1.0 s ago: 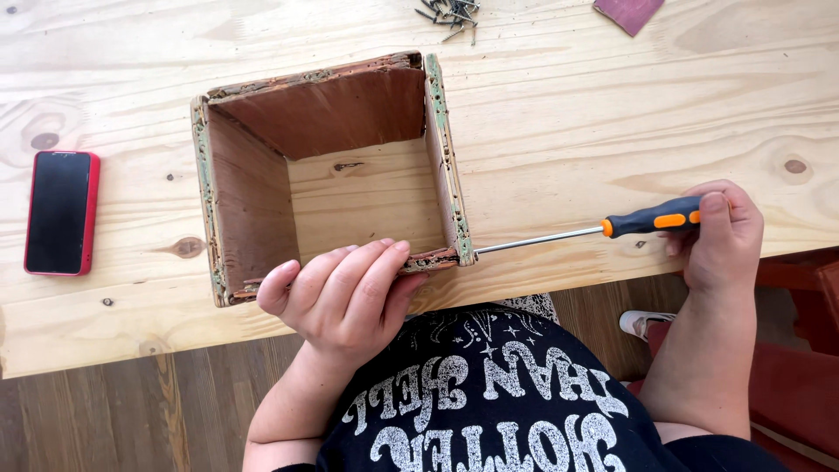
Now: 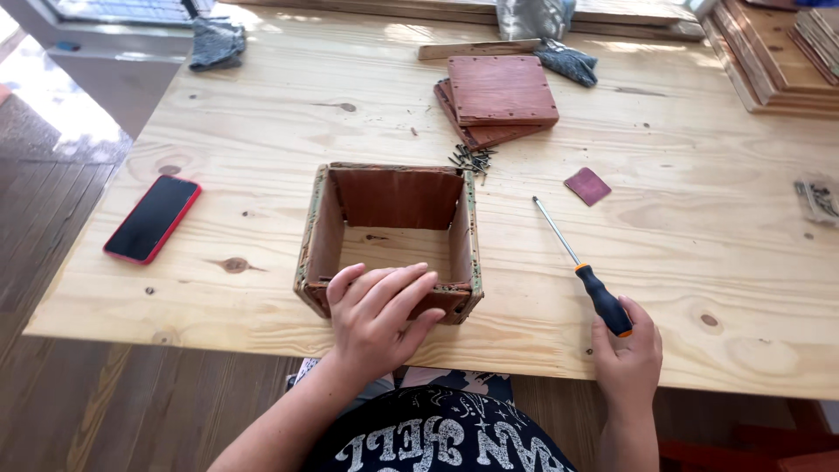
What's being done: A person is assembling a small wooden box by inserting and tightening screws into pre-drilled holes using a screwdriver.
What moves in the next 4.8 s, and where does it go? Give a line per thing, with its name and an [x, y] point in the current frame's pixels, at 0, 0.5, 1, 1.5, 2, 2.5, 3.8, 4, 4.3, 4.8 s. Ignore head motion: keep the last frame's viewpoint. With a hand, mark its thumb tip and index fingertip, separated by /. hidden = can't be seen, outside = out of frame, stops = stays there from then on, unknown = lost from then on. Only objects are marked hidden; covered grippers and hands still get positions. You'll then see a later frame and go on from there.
black and orange screwdriver: [586, 275] [571, 286] stops
reddish wooden panel with drilled holes: [501, 88] [501, 88] [501, 88] [506, 80] [505, 83] [496, 64] [391, 211] [381, 196] [374, 196] [398, 228]
left hand: [435, 303]/[427, 282] [262, 230]/[224, 203] [421, 87]/[412, 76] [492, 95]/[459, 54] [486, 102]/[465, 61] [468, 61]/[446, 7] [321, 201]/[316, 135] [323, 193]/[312, 130] [326, 197]/[313, 136] [290, 239]/[287, 169]
right hand: [602, 324]/[623, 300] [609, 318]/[644, 293] [631, 315]/[659, 303] [628, 315]/[654, 306] [631, 317]/[656, 305] [629, 316]/[656, 306] [420, 322]/[431, 270] [430, 311]/[489, 217] [433, 289]/[485, 216] [456, 318]/[495, 239]

